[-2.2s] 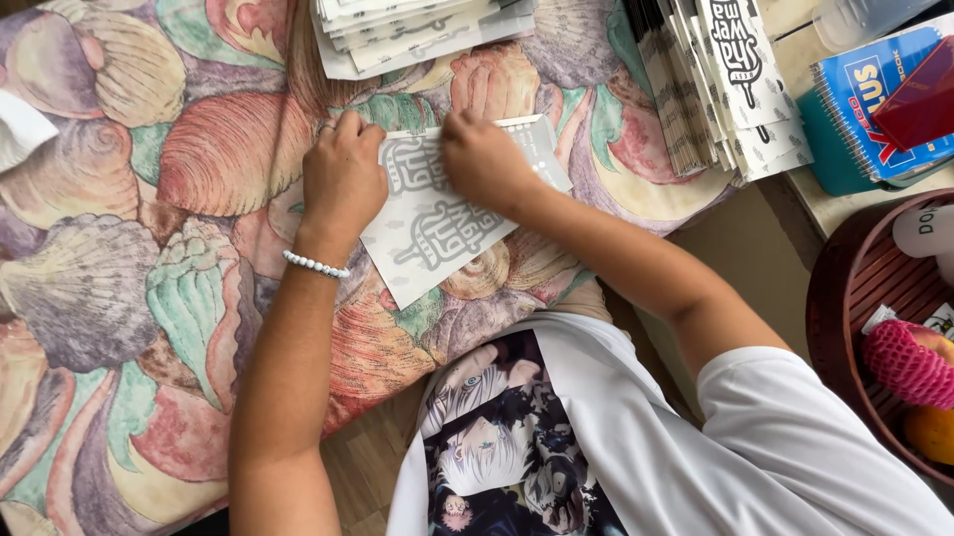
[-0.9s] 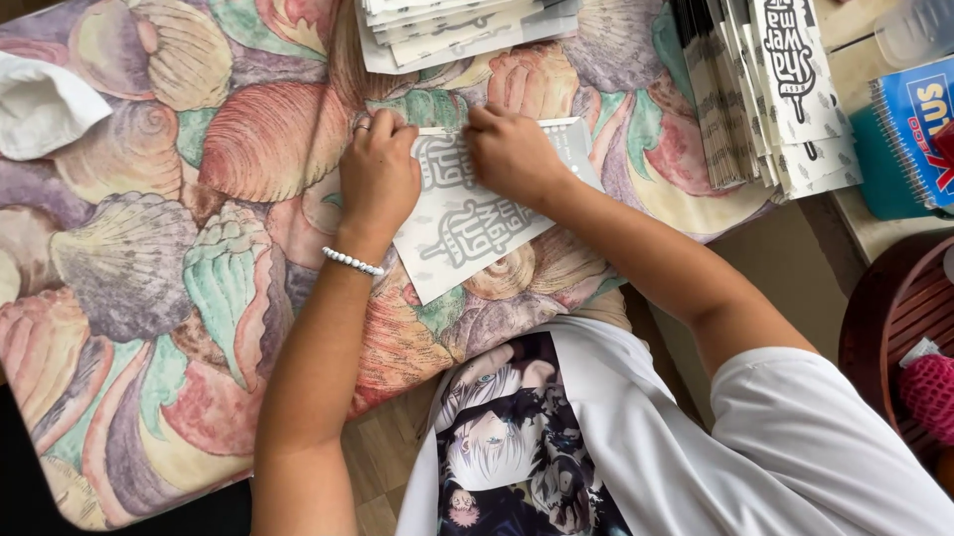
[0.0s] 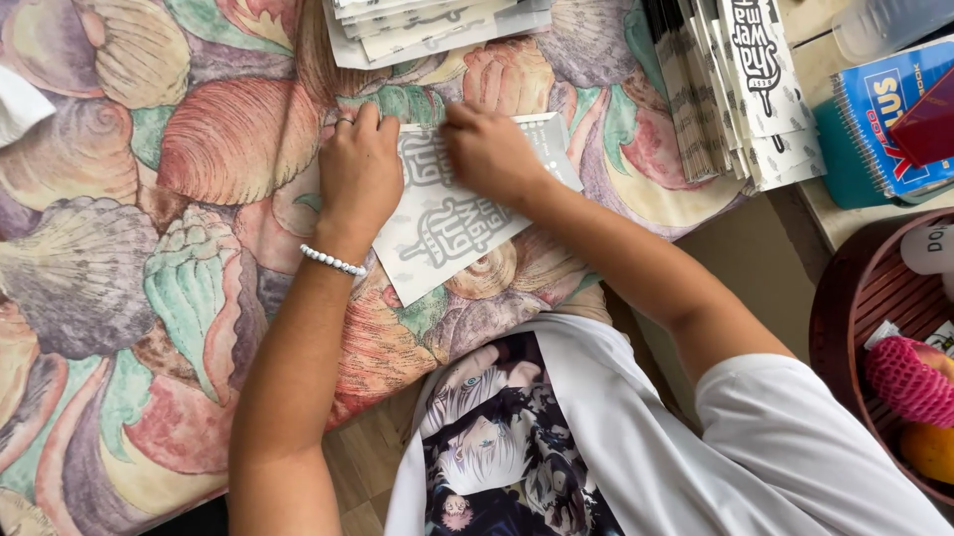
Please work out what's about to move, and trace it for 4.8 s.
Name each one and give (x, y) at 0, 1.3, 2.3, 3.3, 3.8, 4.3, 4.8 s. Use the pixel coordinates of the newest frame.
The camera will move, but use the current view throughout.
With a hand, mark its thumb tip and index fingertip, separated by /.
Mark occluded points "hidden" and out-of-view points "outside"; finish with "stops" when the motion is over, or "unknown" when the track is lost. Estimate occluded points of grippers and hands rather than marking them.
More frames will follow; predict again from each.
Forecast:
printed shawarma paper wrapper: (465, 205) (497, 89) (508, 148) (453, 182) (464, 180) (477, 190) (479, 196)
left hand: (385, 143)/(389, 143) (454, 111)/(441, 95) (292, 151)/(351, 163) (361, 188)/(356, 183) (370, 190)/(372, 187) (406, 256)/(417, 250) (409, 266)/(408, 264)
right hand: (447, 143)/(449, 148) (606, 101)/(656, 41) (521, 57)/(514, 62) (473, 128)/(481, 130) (456, 263)/(455, 253) (458, 259)/(460, 255) (445, 250)/(448, 249)

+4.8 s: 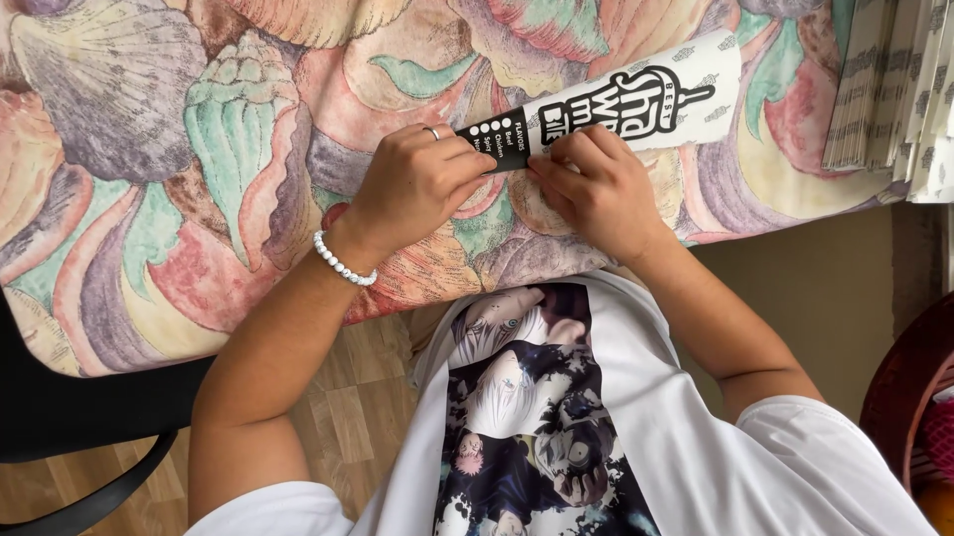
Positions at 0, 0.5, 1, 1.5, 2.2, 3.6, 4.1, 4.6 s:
left hand: (488, 170)/(487, 168) (485, 171)/(492, 175) (490, 174)/(500, 172) (497, 166)/(489, 174) (494, 166)/(492, 168) (500, 165)/(494, 165) (492, 162)/(496, 164) (478, 167)/(524, 139)
right hand: (533, 163)/(536, 163) (536, 160)/(538, 159) (551, 161)/(551, 160) (565, 157)/(555, 152) (596, 150)/(579, 146) (639, 142)/(610, 140) (673, 134)/(642, 136) (693, 129)/(661, 129)

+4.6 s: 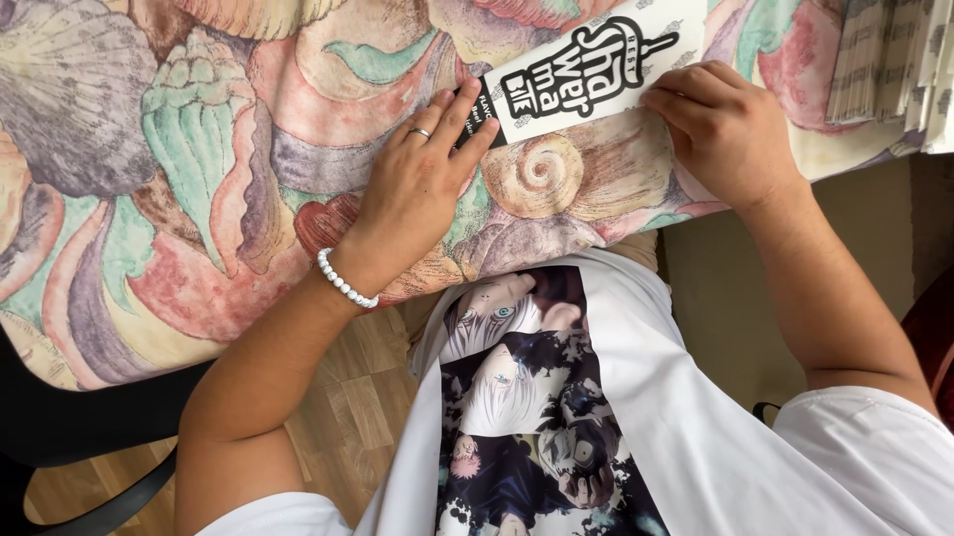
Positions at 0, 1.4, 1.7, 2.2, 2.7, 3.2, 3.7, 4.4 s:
left hand: (448, 154)/(494, 121) (456, 152)/(487, 131) (474, 165)/(531, 126) (465, 148)/(486, 111) (467, 146)/(484, 112) (465, 146)/(503, 106) (471, 97)/(452, 91) (446, 31)/(435, 63)
right hand: (678, 95)/(643, 97) outside/(723, 6) (644, 82)/(616, 57) (651, 104)/(632, 101) (635, 16)/(597, 7) (640, 129)/(620, 106) (636, 132)/(624, 119) (706, 67)/(703, 78)

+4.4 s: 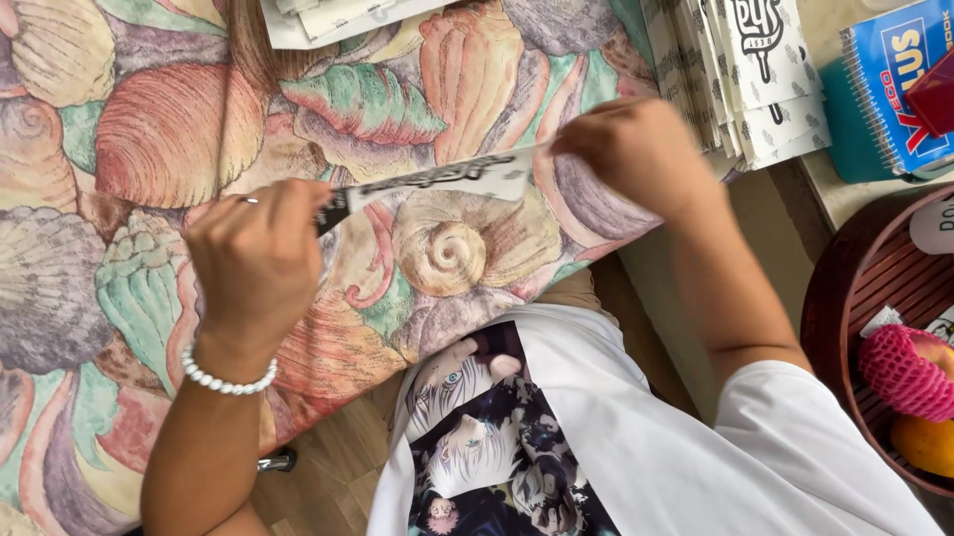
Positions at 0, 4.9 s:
printed shawarma paper wrapper: (432, 179) (777, 38)

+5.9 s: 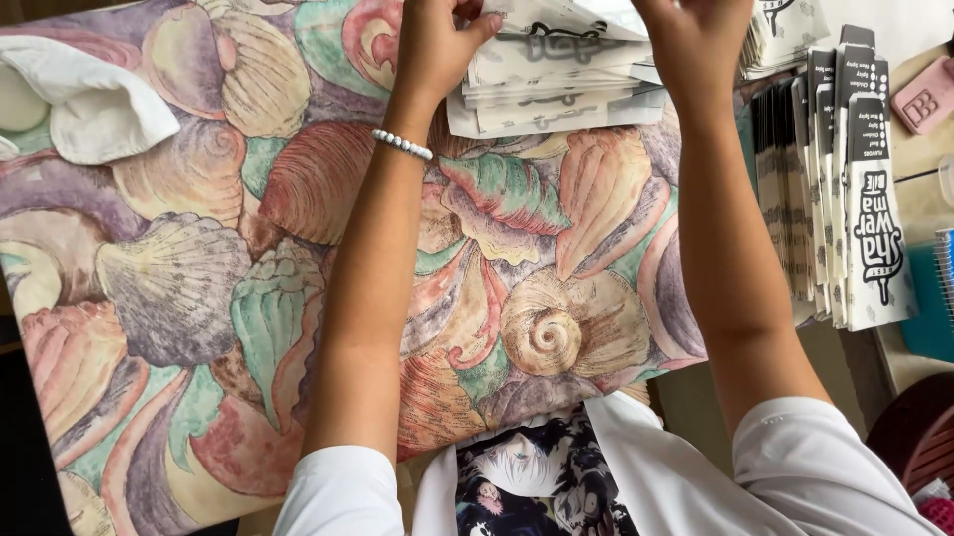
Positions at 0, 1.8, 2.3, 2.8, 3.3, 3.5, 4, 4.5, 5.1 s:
printed shawarma paper wrapper: (559, 33) (608, 13) (474, 220) (480, 220) (471, 211) (448, 189) (471, 186) (480, 161) (481, 171)
small round white container: hidden (548, 55) (548, 55) (555, 52) (562, 48) (565, 46) hidden hidden (580, 58)
left hand: (498, 20)/(467, 16) outside (407, 202)/(408, 188) (409, 215)/(410, 195) (397, 208)/(397, 192) (380, 203)/(381, 186) (390, 221)/(370, 187) (395, 210)/(396, 186) (410, 211)/(414, 193)

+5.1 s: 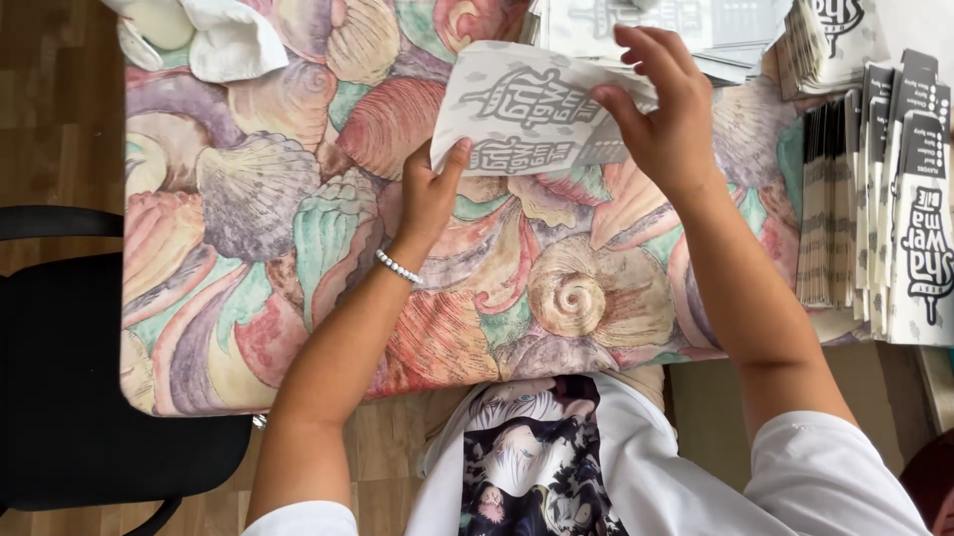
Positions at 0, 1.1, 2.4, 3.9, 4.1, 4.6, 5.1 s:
printed shawarma paper wrapper: (537, 112) (549, 250) (549, 252) (552, 251) (551, 254) (561, 253) (562, 255)
left hand: (467, 145)/(473, 137) (480, 179)/(476, 155) (479, 177)/(485, 170) (457, 188)/(456, 184) (458, 180)/(466, 185) (487, 211)/(504, 182) (490, 212)/(520, 181)
right hand: (595, 83)/(615, 36) (547, 180)/(545, 178) (548, 178)/(544, 178) (560, 183)/(509, 181) (562, 184)/(515, 184) (626, 174)/(612, 189) (637, 191)/(601, 187)

